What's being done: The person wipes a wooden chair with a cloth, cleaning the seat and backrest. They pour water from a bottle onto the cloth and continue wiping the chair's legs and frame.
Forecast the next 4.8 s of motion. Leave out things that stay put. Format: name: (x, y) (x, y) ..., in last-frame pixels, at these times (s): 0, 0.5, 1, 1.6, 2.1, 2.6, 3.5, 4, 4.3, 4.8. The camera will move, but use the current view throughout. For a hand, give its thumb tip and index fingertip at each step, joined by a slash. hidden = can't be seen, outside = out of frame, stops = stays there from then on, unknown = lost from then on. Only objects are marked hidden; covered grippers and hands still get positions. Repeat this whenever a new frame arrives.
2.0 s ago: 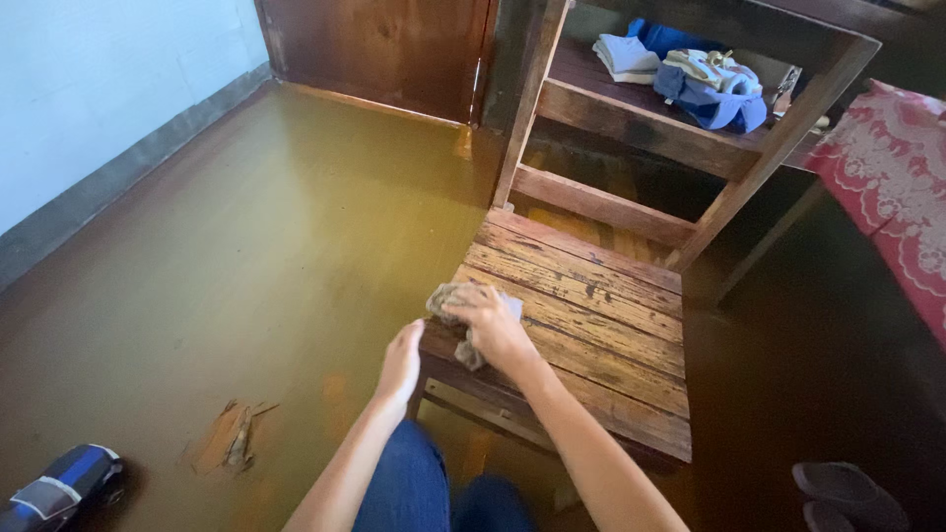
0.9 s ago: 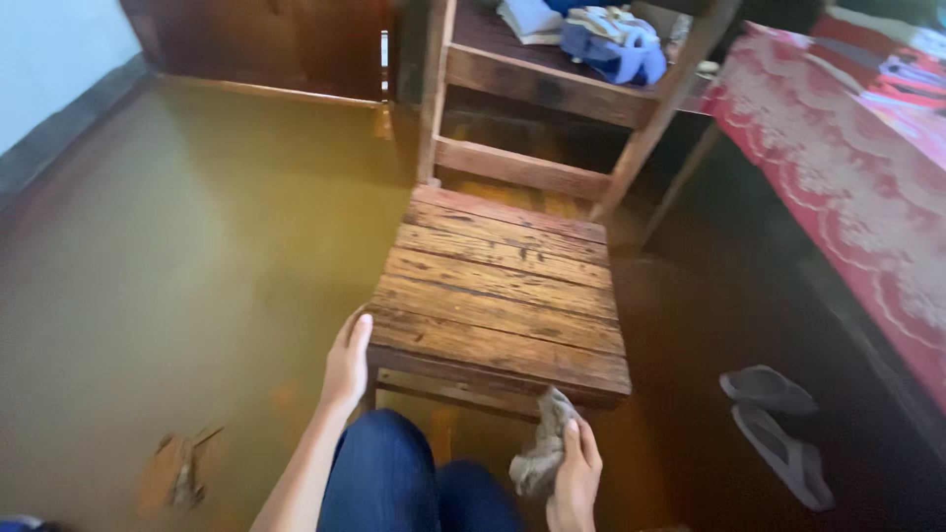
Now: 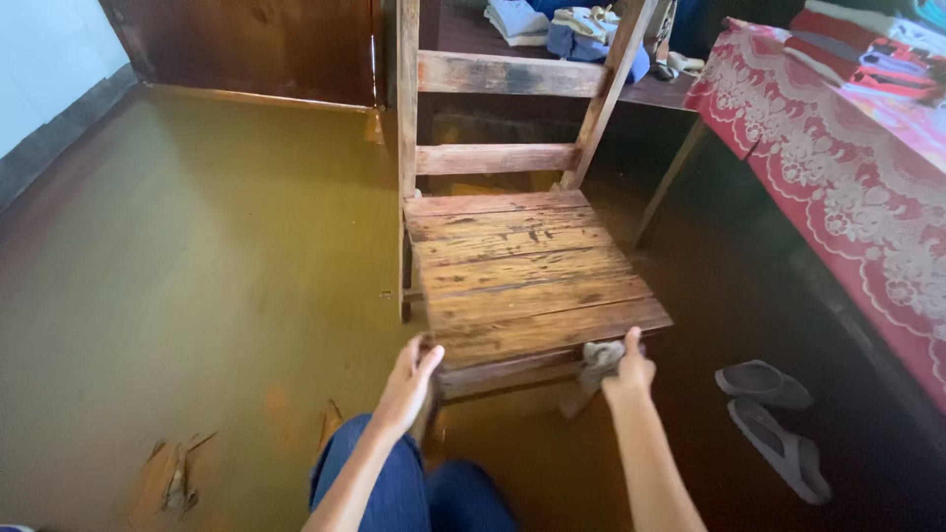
grey cloth: (599, 362) (544, 372) (613, 363) (532, 392) (460, 421) (379, 423) (429, 378) (441, 325) (424, 266) (404, 226)
left hand: (438, 349)/(424, 333) (441, 367)/(446, 347) (441, 376)/(444, 352) (444, 379)/(444, 353) (423, 405)/(438, 387) (365, 412)/(385, 401) (426, 381)/(422, 371) (445, 341)/(432, 323) (422, 268)/(417, 265) (404, 228)/(394, 226)
right hand: (635, 328)/(621, 337) (528, 364)/(570, 367) (647, 343)/(645, 333) (549, 381)/(570, 372) (456, 427)/(485, 396) (427, 369)/(419, 355) (494, 329)/(495, 307) (492, 329)/(494, 303) stops

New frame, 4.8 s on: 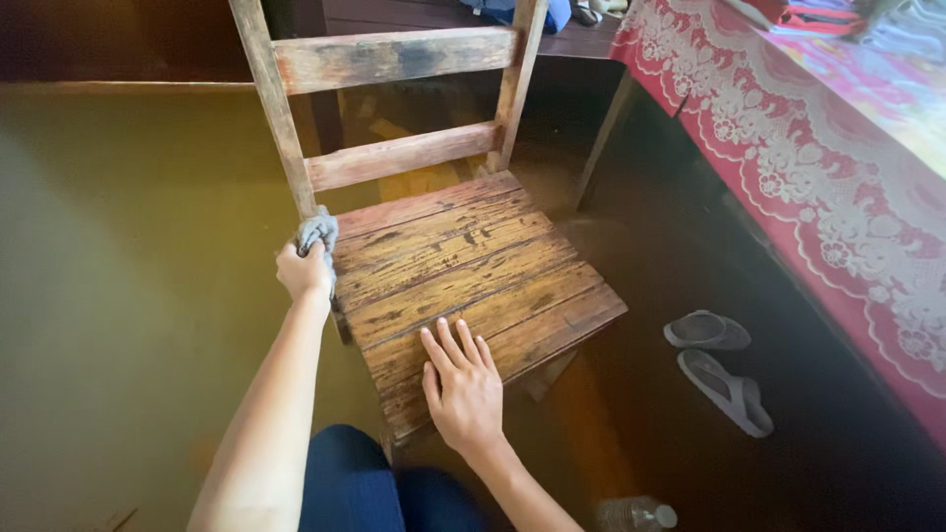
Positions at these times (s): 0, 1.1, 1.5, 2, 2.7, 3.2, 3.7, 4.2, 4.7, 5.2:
grey cloth: (318, 236) (380, 410) (393, 458) (385, 446) (379, 444) (391, 462) (391, 483) (380, 458) (377, 463) (391, 469)
left hand: (317, 240)/(305, 237) (383, 434)/(372, 413) (385, 453)/(389, 439) (367, 435)/(365, 422) (369, 434)/(373, 428) (390, 469)/(388, 453) (388, 483)/(399, 477) (372, 451)/(375, 455) (367, 457)/(365, 450) (380, 456)/(387, 458)
right hand: (429, 362)/(427, 327) (434, 372)/(430, 339) (438, 371)/(431, 339) (438, 372)/(430, 341) (475, 425)/(512, 388) (399, 460)/(407, 459) (393, 449)/(402, 441) (390, 444)/(400, 449) (385, 447)/(392, 441) (392, 448)/(409, 450)

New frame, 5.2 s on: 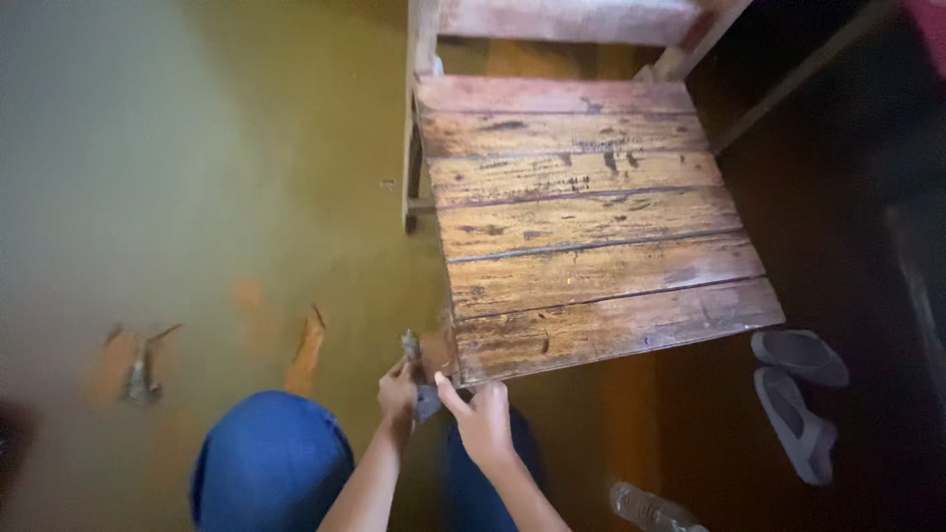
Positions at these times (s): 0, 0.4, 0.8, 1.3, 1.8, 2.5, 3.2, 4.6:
grey cloth: (417, 375) (428, 363) (408, 369) (488, 388) (662, 335) (536, 412) (481, 409) (565, 297)
left hand: (410, 360)/(415, 362) (423, 345)/(426, 351) (415, 329)/(422, 341) (462, 384)/(475, 334) (469, 385)/(477, 347) (473, 332)/(464, 316) (478, 340)/(475, 325) (472, 327)/(468, 310)
right hand: (438, 378)/(453, 384) (449, 385)/(460, 379) (472, 423)/(472, 407) (475, 447)/(503, 385) (612, 352)/(659, 327) (501, 439)/(518, 410) (437, 433)/(455, 409) (511, 313)/(510, 280)

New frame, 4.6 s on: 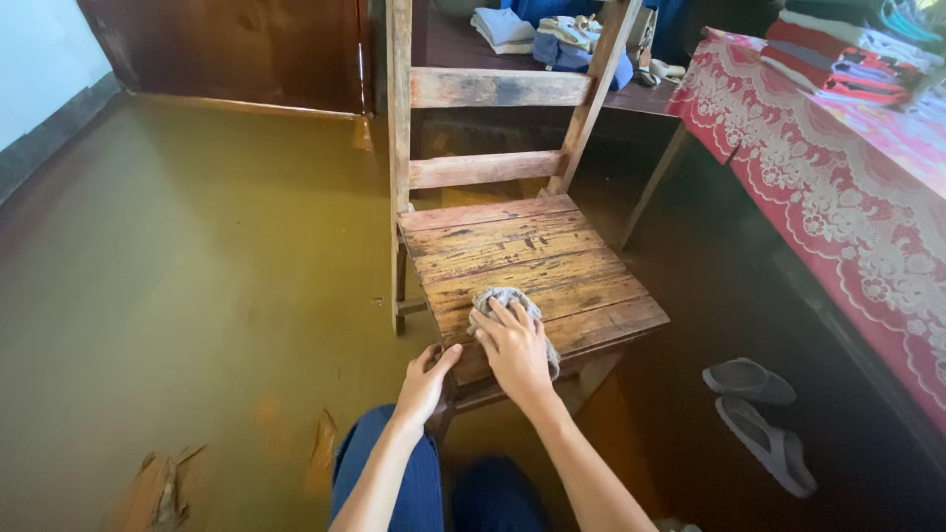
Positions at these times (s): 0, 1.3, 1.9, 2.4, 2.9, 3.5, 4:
grey cloth: (511, 316) (634, 289) (596, 329) (584, 332) (519, 321) (505, 258) (485, 274)
left hand: (456, 348)/(453, 350) (455, 345)/(427, 340) (462, 348)/(427, 304) (456, 352)/(423, 306) (457, 359)/(425, 315) (460, 337)/(423, 327) (466, 349)/(423, 331)
right hand: (480, 334)/(475, 313) (619, 301)/(614, 288) (575, 349)/(572, 329) (567, 358)/(561, 335) (494, 345)/(474, 327) (509, 283)/(487, 266) (475, 289)/(450, 286)

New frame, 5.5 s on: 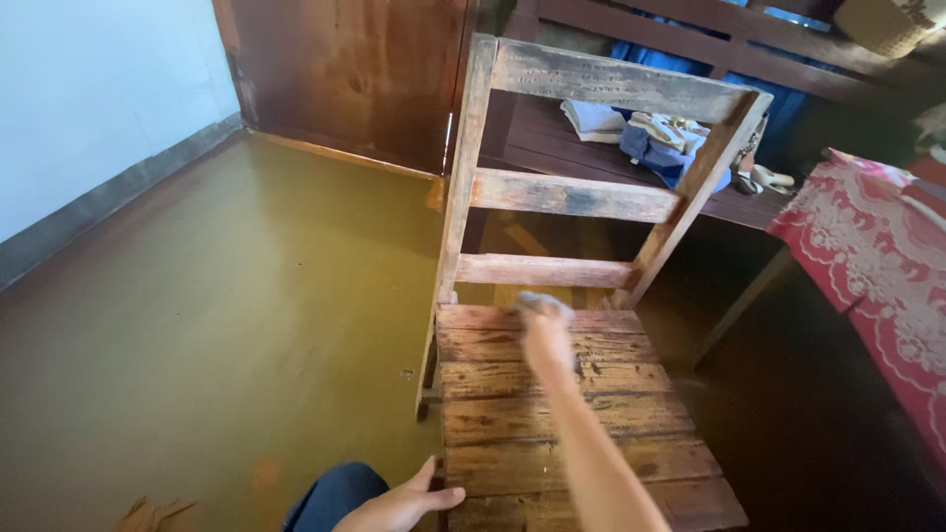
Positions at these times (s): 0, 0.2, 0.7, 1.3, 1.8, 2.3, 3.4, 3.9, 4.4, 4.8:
grey cloth: (544, 309) (620, 319) (533, 353) (457, 322) (496, 432) (695, 428) outside (718, 472) (538, 408) (649, 366)
left hand: (461, 484)/(432, 459) (459, 485)/(428, 458) (463, 481)/(436, 450) (457, 476)/(452, 441) (430, 404)/(424, 380) (493, 393)/(464, 356) (471, 387)/(440, 356) stops
right hand: (535, 323)/(521, 307) (614, 335)/(603, 318) (520, 366)/(501, 356) (438, 341)/(425, 329) (488, 484)/(469, 464) (699, 461)/(689, 437) outside (714, 482)/(720, 463) (529, 444)/(510, 419) (648, 382)/(642, 365)

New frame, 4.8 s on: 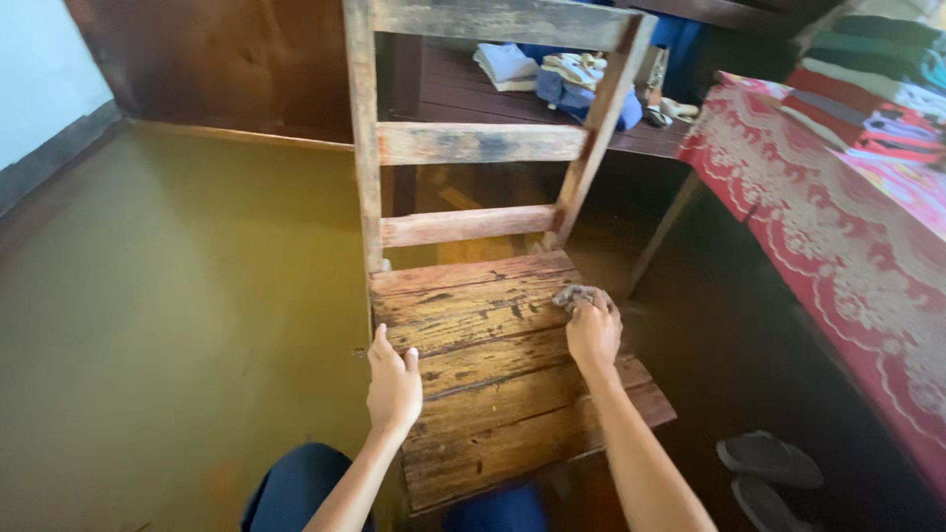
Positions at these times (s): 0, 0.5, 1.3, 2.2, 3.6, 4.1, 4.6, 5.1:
grey cloth: (578, 300) (415, 274) (541, 263) (524, 336) (594, 383) (448, 411) (512, 395) (515, 423)
right hand: (578, 315)/(571, 300) (424, 296)/(405, 285) (545, 292)/(532, 274) (531, 364)/(521, 348) (608, 415)/(599, 401) (475, 455)/(447, 436) (521, 424)/(500, 409) (558, 456)/(528, 444)

